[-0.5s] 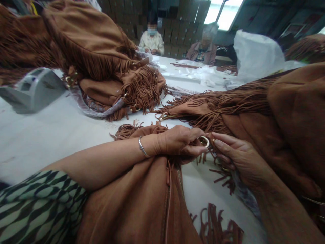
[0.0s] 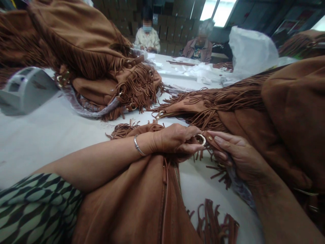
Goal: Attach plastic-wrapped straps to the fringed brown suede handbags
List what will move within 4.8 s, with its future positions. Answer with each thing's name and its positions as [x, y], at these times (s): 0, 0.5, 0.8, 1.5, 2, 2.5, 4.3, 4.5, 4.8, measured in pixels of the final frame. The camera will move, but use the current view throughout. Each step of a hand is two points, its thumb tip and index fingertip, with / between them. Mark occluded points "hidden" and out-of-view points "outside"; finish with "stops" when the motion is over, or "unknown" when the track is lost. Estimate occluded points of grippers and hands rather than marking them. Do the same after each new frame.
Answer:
plastic-wrapped brown strap: [239, 184] [238, 184] [235, 183] [233, 182] [239, 184] [247, 188] [242, 190] [249, 189] [251, 190]
left hand: [200, 148]/[199, 140] [199, 152]/[203, 141] [200, 152]/[199, 145] [203, 156]/[200, 142] [203, 163]/[198, 151] [204, 156]/[198, 146] [198, 147]/[200, 135] [198, 153]/[209, 141] [202, 157]/[198, 147]
right hand: [213, 138]/[204, 133] [209, 137]/[205, 142] [208, 137]/[204, 140] [205, 139]/[200, 137] [209, 144]/[208, 151] [206, 148]/[204, 149] [209, 144]/[206, 151] [215, 147]/[218, 156] [217, 146]/[228, 157]

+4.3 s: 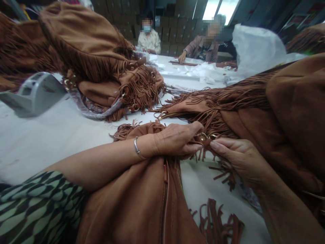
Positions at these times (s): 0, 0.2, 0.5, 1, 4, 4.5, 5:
fringed brown suede handbag: [141, 193] [141, 195] [141, 195] [142, 191] [148, 138] stops
plastic-wrapped brown strap: [246, 191] [253, 190] [255, 191] [254, 190] hidden [277, 137] [291, 122]
left hand: [200, 147]/[202, 135] [201, 153]/[211, 141] [205, 157]/[200, 147] [202, 151]/[201, 141] unknown
right hand: [211, 144]/[209, 151] [217, 146]/[220, 157] [219, 146]/[231, 157] [213, 148]/[213, 159] unknown

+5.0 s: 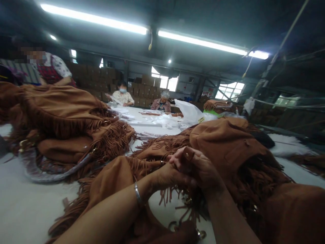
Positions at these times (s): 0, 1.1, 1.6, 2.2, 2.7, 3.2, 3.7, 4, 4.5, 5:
fringed brown suede handbag: [114, 190] [117, 233] [111, 230] [107, 230] [110, 231] [107, 238] [108, 231] [107, 229] [102, 241] [104, 213]
plastic-wrapped brown strap: [184, 163] [198, 212] [183, 209] [173, 196] [176, 196] [175, 194] [167, 191] [167, 190] [173, 194] [170, 188]
left hand: [197, 186]/[196, 169] [193, 240]/[196, 233] [174, 223]/[167, 199] [171, 219]/[168, 202] [175, 237]/[168, 215] [171, 236]/[165, 214] [164, 215]/[154, 203] [163, 211]/[153, 200] [169, 234]/[164, 214] [178, 223]/[171, 200]
right hand: [187, 148]/[178, 153] [206, 185]/[202, 190] [189, 184]/[181, 191] [171, 206]/[173, 206] [175, 203]/[177, 205] [169, 226]/[178, 231] [166, 218]/[168, 217] [163, 207]/[169, 219] [172, 218]/[183, 231] [172, 200]/[179, 211]

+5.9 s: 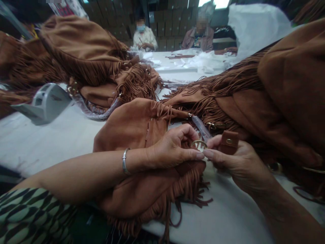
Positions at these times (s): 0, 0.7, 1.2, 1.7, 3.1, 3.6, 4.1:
plastic-wrapped brown strap: [205, 134] [209, 139] [206, 142] [204, 144] [204, 144] [210, 147] [212, 147]
left hand: [211, 161]/[196, 143] [201, 141]/[208, 155] [202, 145]/[207, 151] unknown
right hand: [204, 150]/[209, 150] [206, 155]/[212, 153] [204, 156]/[212, 151] [254, 142]/[207, 153] [209, 153]/[211, 155] [212, 168]/[211, 167] [211, 170]/[212, 177]

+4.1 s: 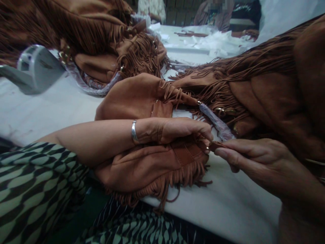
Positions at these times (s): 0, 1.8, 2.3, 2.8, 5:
plastic-wrapped brown strap: [223, 131] [222, 133] [214, 121] hidden outside
right hand: [219, 153]/[217, 160] [221, 155]/[222, 157] [220, 142]/[231, 148] unknown

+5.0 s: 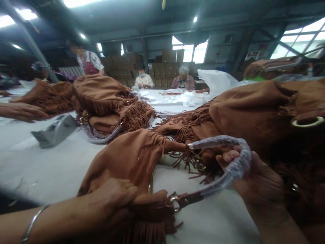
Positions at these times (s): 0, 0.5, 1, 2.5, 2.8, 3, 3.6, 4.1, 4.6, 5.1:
plastic-wrapped brown strap: [244, 152] [193, 50] hidden hidden hidden hidden hidden hidden hidden hidden
fringed brown suede handbag: [307, 102] [307, 102] [307, 102] hidden [154, 180] [155, 175] [148, 144] [143, 146] [142, 138] [140, 144]
plastic-wrapped brown strap: hidden hidden hidden hidden hidden hidden [162, 108] [170, 113] [167, 81] [153, 103]

